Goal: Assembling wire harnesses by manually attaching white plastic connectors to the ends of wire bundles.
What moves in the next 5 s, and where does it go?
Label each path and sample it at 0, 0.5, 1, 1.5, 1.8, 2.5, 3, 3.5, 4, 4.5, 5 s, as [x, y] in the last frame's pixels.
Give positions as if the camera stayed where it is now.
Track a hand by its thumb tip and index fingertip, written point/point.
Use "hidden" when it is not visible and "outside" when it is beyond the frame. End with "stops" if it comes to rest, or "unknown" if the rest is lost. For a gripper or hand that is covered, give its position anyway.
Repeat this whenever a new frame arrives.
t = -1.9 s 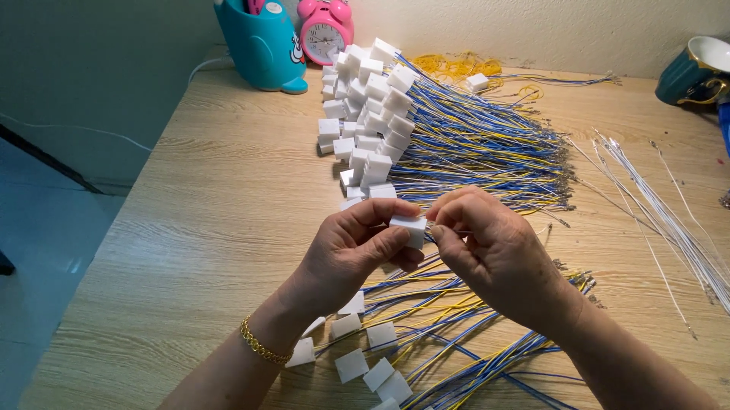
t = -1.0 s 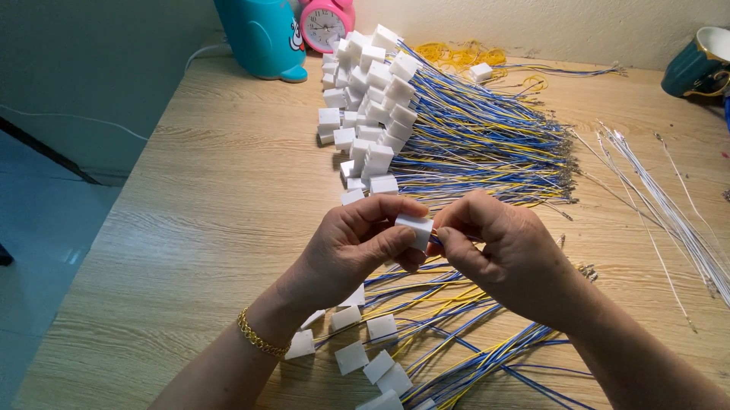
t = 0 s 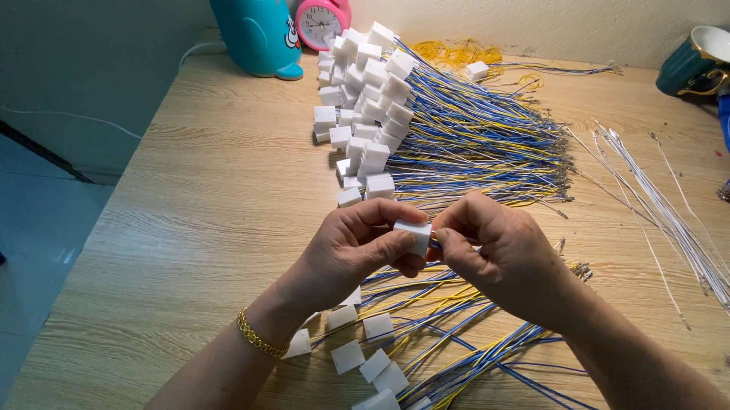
white connector with blue and yellow wires: [413, 237] [412, 231] [408, 236] [406, 235] [406, 234] [392, 239] [389, 239] [393, 233] [400, 219] [402, 222] [405, 226]
thin white wire: hidden [444, 222] [460, 230] [452, 232] [426, 225] [421, 229] [418, 231] [422, 225] [447, 216] [447, 224] [446, 230]
left hand: [409, 238]/[422, 224] [407, 225]/[421, 217] [411, 227]/[417, 226] [405, 219]/[414, 221] [410, 223]/[412, 226] [417, 226]/[410, 239] [412, 222]/[407, 236] [400, 211]/[399, 224] [392, 223]/[409, 199] [392, 226]/[409, 203] [397, 229]/[412, 205]
right hand: [441, 234]/[441, 240] [455, 226]/[452, 229] [435, 238]/[436, 236] [436, 230]/[448, 235] [430, 228]/[430, 230] [429, 231]/[428, 239] [426, 233]/[424, 223] [432, 239]/[433, 234] [467, 218]/[469, 226] [462, 227]/[466, 235] [455, 234]/[464, 241]

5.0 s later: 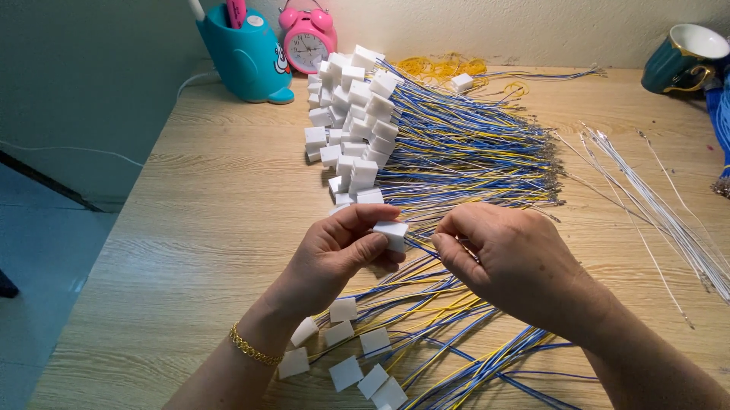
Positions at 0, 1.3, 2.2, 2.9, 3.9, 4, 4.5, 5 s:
white connector with blue and yellow wires: [391, 236] [388, 238] [392, 236] [394, 242] [394, 241] [395, 242] [396, 241] [359, 70]
left hand: [383, 239]/[398, 215] [382, 238]/[396, 221] [382, 235]/[399, 217] [389, 241]/[402, 226] [385, 244]/[400, 225] [385, 245]/[400, 226] [387, 243]/[400, 224] [359, 74]/[359, 53]
right hand: [439, 241]/[449, 247] [417, 237]/[415, 239] [417, 240]/[419, 241] [419, 240]/[422, 245] [420, 237]/[421, 242] [419, 238]/[418, 242] [420, 237]/[423, 243] [529, 129]/[518, 127]

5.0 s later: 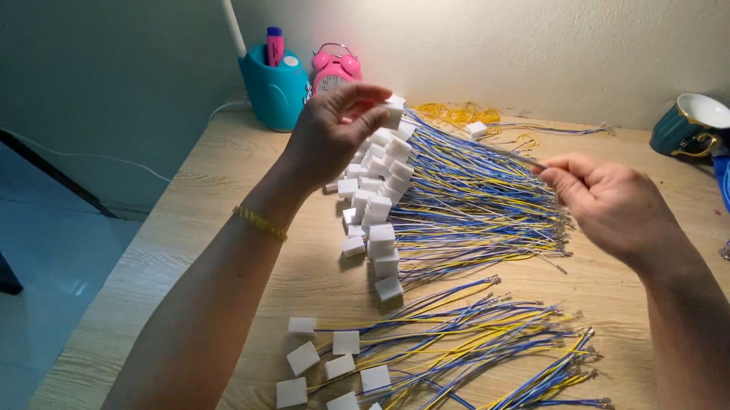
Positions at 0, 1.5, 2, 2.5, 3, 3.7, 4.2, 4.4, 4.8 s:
white connector with blue and yellow wires: hidden outside outside [438, 288] [366, 229] [348, 223] [388, 265] [387, 267] [388, 272]
left hand: [391, 118]/[393, 99] [396, 292]/[410, 269] [407, 298]/[417, 279] [401, 298]/[423, 256] [359, 249]/[363, 209] [338, 225]/[354, 219] [378, 272]/[393, 250] stops
right hand: [546, 180]/[535, 177] [413, 381]/[409, 357] outside [462, 314]/[463, 322] [530, 355]/[516, 366] [575, 353]/[550, 354] [654, 261]/[646, 257] [637, 237]/[636, 234] [683, 209]/[676, 214]

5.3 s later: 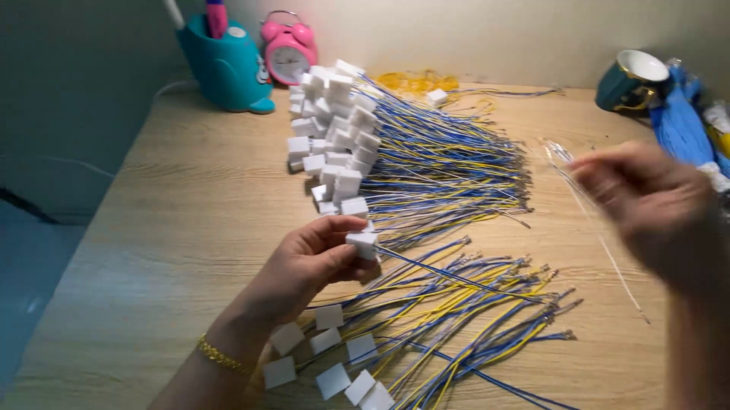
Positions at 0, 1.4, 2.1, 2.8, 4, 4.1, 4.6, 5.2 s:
white connector with blue and yellow wires: [362, 245] [357, 238] [361, 241] [368, 250] [348, 87] [352, 90] hidden hidden
white connector with blue and yellow wires: outside outside outside outside outside outside outside [438, 336]
thin white wire: [567, 167] [394, 231] [395, 236] [388, 242] hidden hidden hidden hidden
left hand: [353, 247]/[363, 226] [345, 239]/[360, 219] [347, 242]/[363, 224] [356, 248]/[372, 230] [346, 85]/[349, 70] [351, 90]/[349, 80] [365, 202]/[367, 190] [379, 249]/[404, 245]
right hand: [581, 174]/[576, 168] [401, 229]/[400, 237] [402, 238]/[405, 246] [392, 240]/[392, 250] [491, 123]/[490, 129] [475, 131]/[478, 142] [441, 364]/[443, 361] [456, 334]/[458, 339]

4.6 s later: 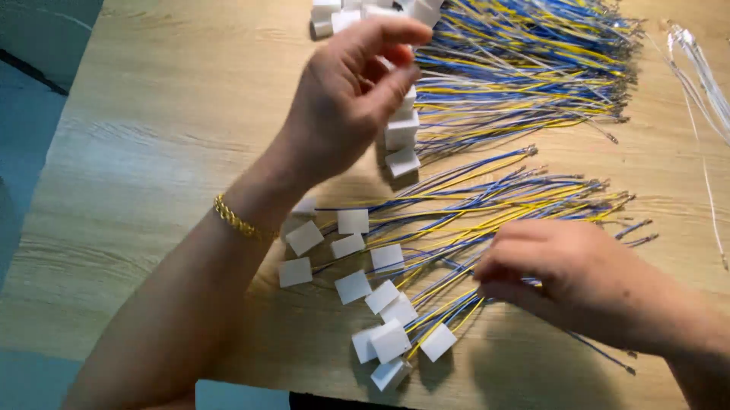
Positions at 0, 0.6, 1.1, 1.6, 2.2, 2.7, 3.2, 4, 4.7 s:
white connector with blue and yellow wires: [437, 342] [493, 253] [411, 120] [412, 108] [402, 140] [405, 147] [415, 150] [417, 140] [415, 143]
thin white wire: hidden hidden hidden hidden hidden [723, 73] outside [470, 123] [484, 130]
left hand: [419, 65]/[426, 45] [437, 130]/[467, 132] [418, 133]/[434, 102] [405, 133]/[419, 93] [392, 135]/[408, 120] [397, 142]/[413, 130] [406, 147]/[424, 133] [410, 130]/[423, 121] [406, 133]/[422, 115]
right hand: [482, 281]/[484, 277] [517, 253]/[514, 259] [523, 150]/[507, 138] [596, 130]/[591, 106] outside [724, 82]/[729, 100] outside [483, 126]/[486, 130] [489, 137]/[500, 138]

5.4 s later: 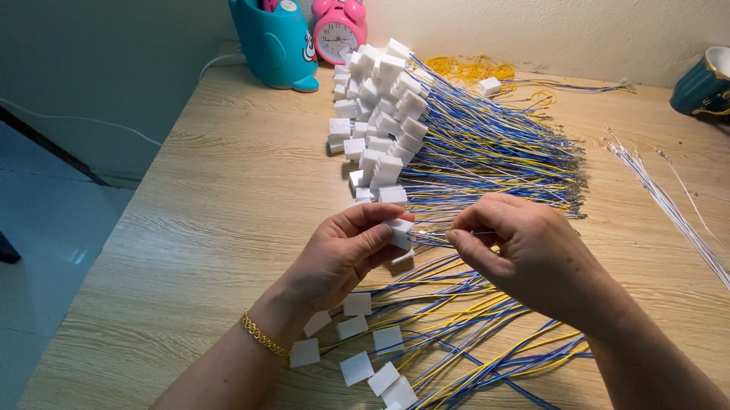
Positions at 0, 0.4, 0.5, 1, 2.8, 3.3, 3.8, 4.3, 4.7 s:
white connector with blue and yellow wires: hidden hidden hidden hidden [310, 289] [310, 289] [354, 255] [394, 256] [402, 260]
right hand: [454, 238]/[460, 242] [452, 238]/[459, 247] [450, 239]/[459, 249] [438, 236]/[441, 242] [446, 303]/[451, 299] [388, 293]/[389, 278] [435, 266]/[438, 260] [502, 258]/[494, 250] [521, 319]/[502, 323]

